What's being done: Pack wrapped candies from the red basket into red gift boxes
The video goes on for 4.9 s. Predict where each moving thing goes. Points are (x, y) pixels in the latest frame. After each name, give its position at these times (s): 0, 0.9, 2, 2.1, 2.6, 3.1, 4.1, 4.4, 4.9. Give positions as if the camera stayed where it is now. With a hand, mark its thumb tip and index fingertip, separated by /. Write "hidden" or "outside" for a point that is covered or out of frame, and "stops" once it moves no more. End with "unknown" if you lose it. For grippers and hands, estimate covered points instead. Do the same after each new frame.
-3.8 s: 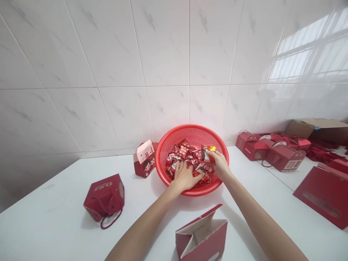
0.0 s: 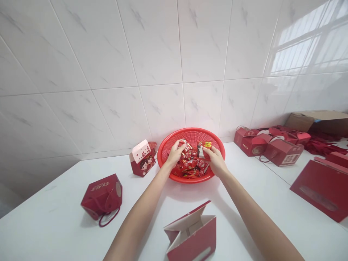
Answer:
left hand: (188, 143)/(186, 140) (187, 146)/(189, 149) (195, 149)/(195, 151) (196, 150)/(196, 149) (197, 151)/(197, 149) (197, 151)/(194, 153) (183, 147)/(185, 143) (188, 161)/(190, 161) unknown
right hand: (202, 147)/(202, 147) (200, 150)/(201, 147) (200, 151)/(202, 147) (199, 152)/(201, 147) (197, 152)/(201, 148) (197, 153)/(200, 150) (198, 151)/(200, 148) (200, 150)/(202, 147) (203, 147)/(205, 145)

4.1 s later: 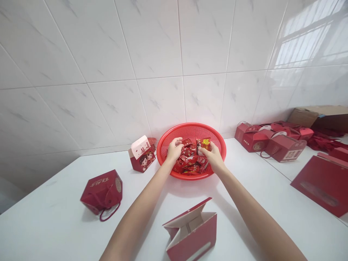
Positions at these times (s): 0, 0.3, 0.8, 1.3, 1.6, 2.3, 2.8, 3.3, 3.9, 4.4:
bunch of red and yellow wrapped candies: (203, 145) (205, 145) (208, 142) (209, 141) (209, 142) (209, 141) (206, 142) (202, 146) stops
left hand: (183, 143)/(185, 138) (188, 157)/(190, 157) unknown
right hand: (198, 147)/(201, 144) (200, 146)/(203, 143) (203, 143)/(205, 141) (204, 142)/(205, 139) (205, 142)/(206, 139) (204, 142)/(206, 139) (202, 145)/(203, 140) (194, 149)/(198, 144) stops

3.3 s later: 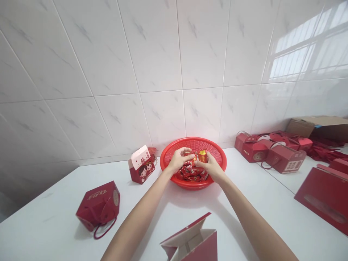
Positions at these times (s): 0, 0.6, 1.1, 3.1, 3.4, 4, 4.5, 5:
red gift box with oval window: (192, 245) (192, 245) (192, 245) (192, 256) (187, 236) (191, 204) (191, 206) (191, 209)
bunch of red and yellow wrapped candies: (202, 157) (202, 156) (202, 156) (202, 155) (203, 155) (203, 159) (195, 164) (190, 177)
left hand: (196, 156)/(191, 152) (186, 159)/(189, 154) (188, 156)/(186, 154) outside (182, 206)/(181, 220) (184, 196)/(191, 181) stops
right hand: (194, 160)/(198, 155) (194, 162)/(198, 154) (195, 162)/(199, 154) (194, 160)/(198, 153) (195, 159)/(199, 150) (196, 175)/(196, 160) (194, 171)/(188, 163) (195, 180)/(186, 180)

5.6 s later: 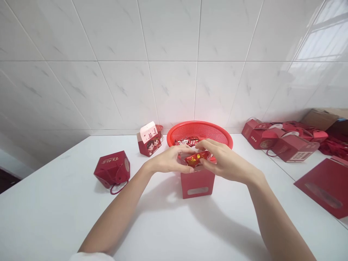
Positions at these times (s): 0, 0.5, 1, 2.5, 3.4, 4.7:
red gift box with oval window: (197, 181) (197, 180) (198, 178) (196, 176) (195, 176) (254, 138)
left hand: (194, 171)/(202, 155) (195, 169)/(202, 158) (195, 167)/(199, 142) (195, 162)/(193, 164) (192, 163)/(182, 167) (192, 169)/(181, 168)
right hand: (204, 159)/(198, 157) (205, 153)/(202, 155) (211, 159)/(203, 151) (209, 160)/(213, 160) (206, 161)/(216, 163) (277, 129)/(270, 130)

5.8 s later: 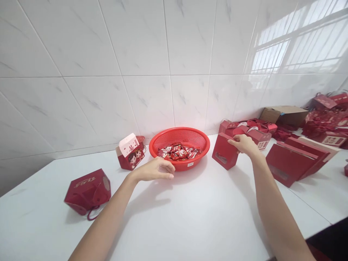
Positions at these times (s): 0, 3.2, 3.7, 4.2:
red gift box with oval window: (226, 151) (245, 141) stops
dark red hexagonal gift box with cord handles: (88, 192) hidden (125, 188) (141, 185)

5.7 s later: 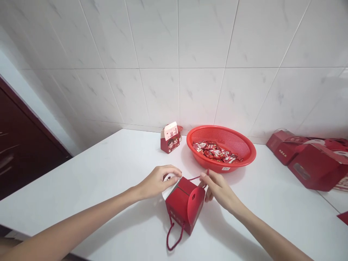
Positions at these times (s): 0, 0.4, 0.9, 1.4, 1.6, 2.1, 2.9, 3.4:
dark red hexagonal gift box with cord handles: (185, 204) (185, 207) (188, 208) (191, 216) (193, 212) (197, 208) (207, 187) (201, 190)
left hand: (179, 177)/(182, 179) (182, 184)/(179, 189) (186, 187)/(178, 192) (181, 229)/(182, 195) (179, 236)/(190, 192) (179, 236)/(196, 186) (203, 201)/(202, 165) (220, 156)/(220, 153)
right hand: (200, 171)/(202, 181) (186, 211)/(184, 201) (188, 214)/(187, 191) (193, 215)/(198, 181) (191, 227)/(200, 176) (214, 235)/(205, 180) (229, 186)/(223, 165) (232, 140)/(228, 138)

